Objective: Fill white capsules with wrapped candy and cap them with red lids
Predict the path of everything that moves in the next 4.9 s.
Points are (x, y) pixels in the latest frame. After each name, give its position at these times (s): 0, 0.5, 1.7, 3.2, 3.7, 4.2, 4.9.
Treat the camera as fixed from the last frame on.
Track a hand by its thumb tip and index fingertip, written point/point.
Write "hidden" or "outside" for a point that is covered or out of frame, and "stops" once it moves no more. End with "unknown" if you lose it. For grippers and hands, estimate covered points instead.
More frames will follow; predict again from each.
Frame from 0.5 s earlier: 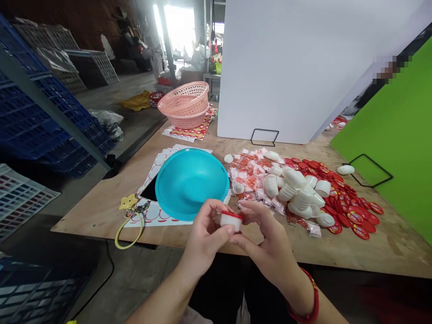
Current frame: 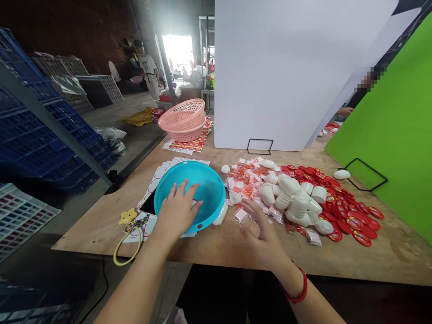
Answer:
white capsule cup: (208, 219) (194, 208) stops
red capsule lid: (209, 213) (197, 204) stops
white capsule cup: hidden hidden hidden hidden hidden (234, 240) (251, 245)
red and pink wrapped candy: hidden hidden hidden hidden hidden (233, 157) (256, 241)
left hand: (202, 199)/(200, 186) (240, 220)/(254, 204) unknown
right hand: (239, 223)/(241, 203) (244, 268)/(244, 226) (225, 166)/(225, 167) (231, 167)/(234, 161) unknown

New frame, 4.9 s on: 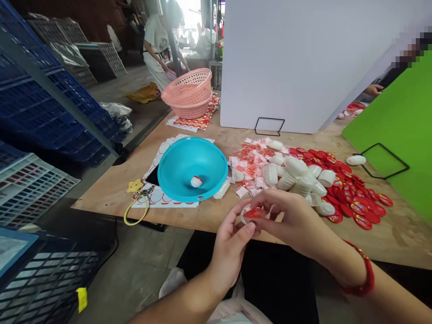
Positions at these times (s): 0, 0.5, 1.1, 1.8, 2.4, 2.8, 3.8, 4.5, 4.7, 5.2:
white capsule cup: (248, 216) (260, 230) (282, 238) (279, 232) (275, 235) (280, 237) (276, 239) (271, 237) (272, 240) (282, 232)
red and pink wrapped candy: (254, 213) (270, 231) (290, 234) (283, 230) hidden hidden hidden hidden hidden hidden
red capsule lid: hidden hidden hidden (328, 228) (282, 236) (287, 232) (279, 227) (277, 231) (276, 230) (281, 219)
left hand: (255, 221)/(251, 202) (274, 225)/(268, 217) (296, 230)/(291, 222) (287, 226)/(282, 218) (284, 229)/(279, 227) (281, 234)/(279, 216) (282, 242)/(272, 228) (285, 239)/(271, 226) (284, 237)/(269, 226) (278, 231)/(274, 221)
right hand: (253, 219)/(250, 213) (276, 248)/(268, 221) (330, 216)/(336, 208) (326, 234)/(325, 215) (283, 248)/(285, 224) (292, 246)/(283, 221) (273, 251)/(281, 244) (270, 247)/(280, 245) (266, 251)/(274, 236) (281, 240)/(278, 232)

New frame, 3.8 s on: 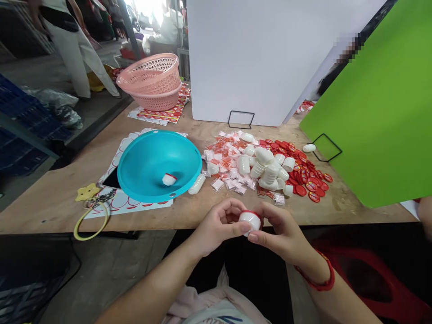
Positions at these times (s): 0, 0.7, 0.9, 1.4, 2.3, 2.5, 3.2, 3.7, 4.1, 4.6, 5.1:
white capsule cup: (249, 223) (244, 222) (245, 225) (253, 216) (242, 219) (239, 219) (193, 181) (171, 163) stops
red capsule lid: (250, 212) (249, 216) (249, 215) (252, 204) (242, 210) (240, 210) hidden hidden (171, 168) stops
white capsule cup: (213, 168) (213, 168) (213, 168) (213, 168) (213, 168) (213, 168) (213, 168) (220, 177) (223, 226) (219, 226) (216, 226)
left hand: (252, 225)/(244, 214) (255, 222)/(243, 212) (254, 220)/(241, 213) (248, 215)/(246, 207) (249, 224)/(236, 217) (244, 227)/(233, 217) (184, 176)/(187, 163) (214, 203)/(221, 203) (218, 219)/(222, 215) unknown
right hand: (245, 234)/(253, 227) (242, 232)/(251, 229) (239, 236)/(246, 221) (251, 223)/(249, 216) (239, 230)/(253, 230) (234, 232)/(249, 230) (235, 194)/(231, 186) (217, 186)/(218, 170) (227, 189)/(226, 182) (217, 184)/(217, 177) (215, 187)/(219, 183)

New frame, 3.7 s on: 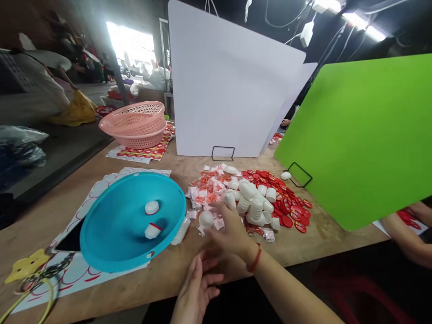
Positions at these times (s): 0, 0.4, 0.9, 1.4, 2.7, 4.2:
white capsule cup: (206, 220) (210, 285) (207, 286) (203, 287) (201, 269) (218, 272)
pink wrapped candy: hidden hidden hidden hidden (202, 262) (218, 270)
left hand: (201, 256)/(209, 252) (206, 279)/(210, 268) unknown
right hand: (203, 231)/(204, 213) (214, 233)/(213, 224) (203, 227)/(203, 218) (201, 232)/(205, 226) (211, 263)/(207, 259) (295, 222)/(294, 217)

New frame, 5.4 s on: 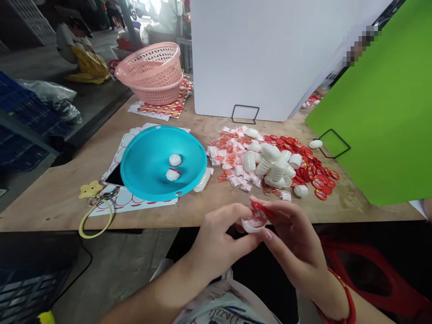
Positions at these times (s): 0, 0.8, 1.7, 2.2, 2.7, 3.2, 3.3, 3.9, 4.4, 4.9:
white capsule cup: (254, 223) (253, 219) (223, 182) (171, 175) stops
red capsule lid: (262, 209) (252, 209) (222, 174) (172, 170) stops
white capsule cup: (201, 183) (201, 183) (201, 183) (201, 183) (206, 181) (215, 200) (215, 201) (206, 203) (216, 207) (212, 200)
white capsule cup: hidden hidden hidden hidden hidden hidden hidden (223, 194) (225, 202) (238, 202)
left hand: (264, 233)/(260, 223) (251, 223)/(243, 204) (214, 199)/(221, 188) (205, 203)/(205, 188) (211, 190)/(210, 185) (225, 203)/(225, 188) (226, 206)/(226, 193) (217, 205)/(215, 195) (227, 207)/(229, 190) (218, 202)/(210, 191)
right hand: (265, 230)/(266, 208) (246, 230)/(246, 206) (216, 190)/(216, 173) (210, 159)/(211, 148) (216, 177)/(213, 180) (215, 192)/(217, 188) (215, 194)/(216, 192) (222, 200)/(217, 188) (224, 204)/(222, 189) (241, 196)/(233, 190)

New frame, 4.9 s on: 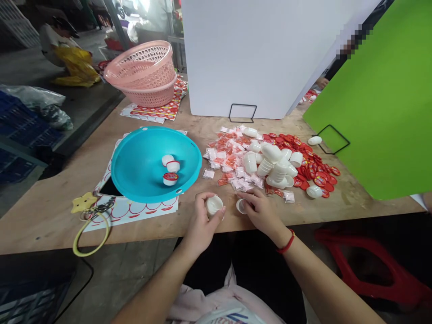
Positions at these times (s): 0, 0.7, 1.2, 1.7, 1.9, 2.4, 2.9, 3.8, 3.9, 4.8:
white capsule cup: (215, 206) (211, 197) (215, 192) (217, 190) (210, 188) (205, 193) (202, 190) (201, 199) (200, 200) (193, 210)
white capsule cup: (314, 192) (314, 192) (320, 187) (293, 180) (233, 168) (202, 161) stops
left hand: (220, 208)/(212, 196) (221, 195)/(205, 186) (223, 192)/(218, 183) (224, 190)/(214, 186) (217, 185)/(212, 180) (204, 185)/(206, 179) (207, 185)/(205, 183) (203, 188)/(203, 186) (203, 189)/(201, 187) (210, 222)/(220, 208)
right hand: (244, 200)/(235, 194) (215, 223)/(216, 207) (304, 189)/(317, 184) (290, 189)/(297, 174) (234, 175)/(224, 165) (217, 169)/(203, 164) (222, 180)/(218, 177) (207, 179)/(207, 172) (206, 178)/(205, 172) (220, 176)/(217, 179)

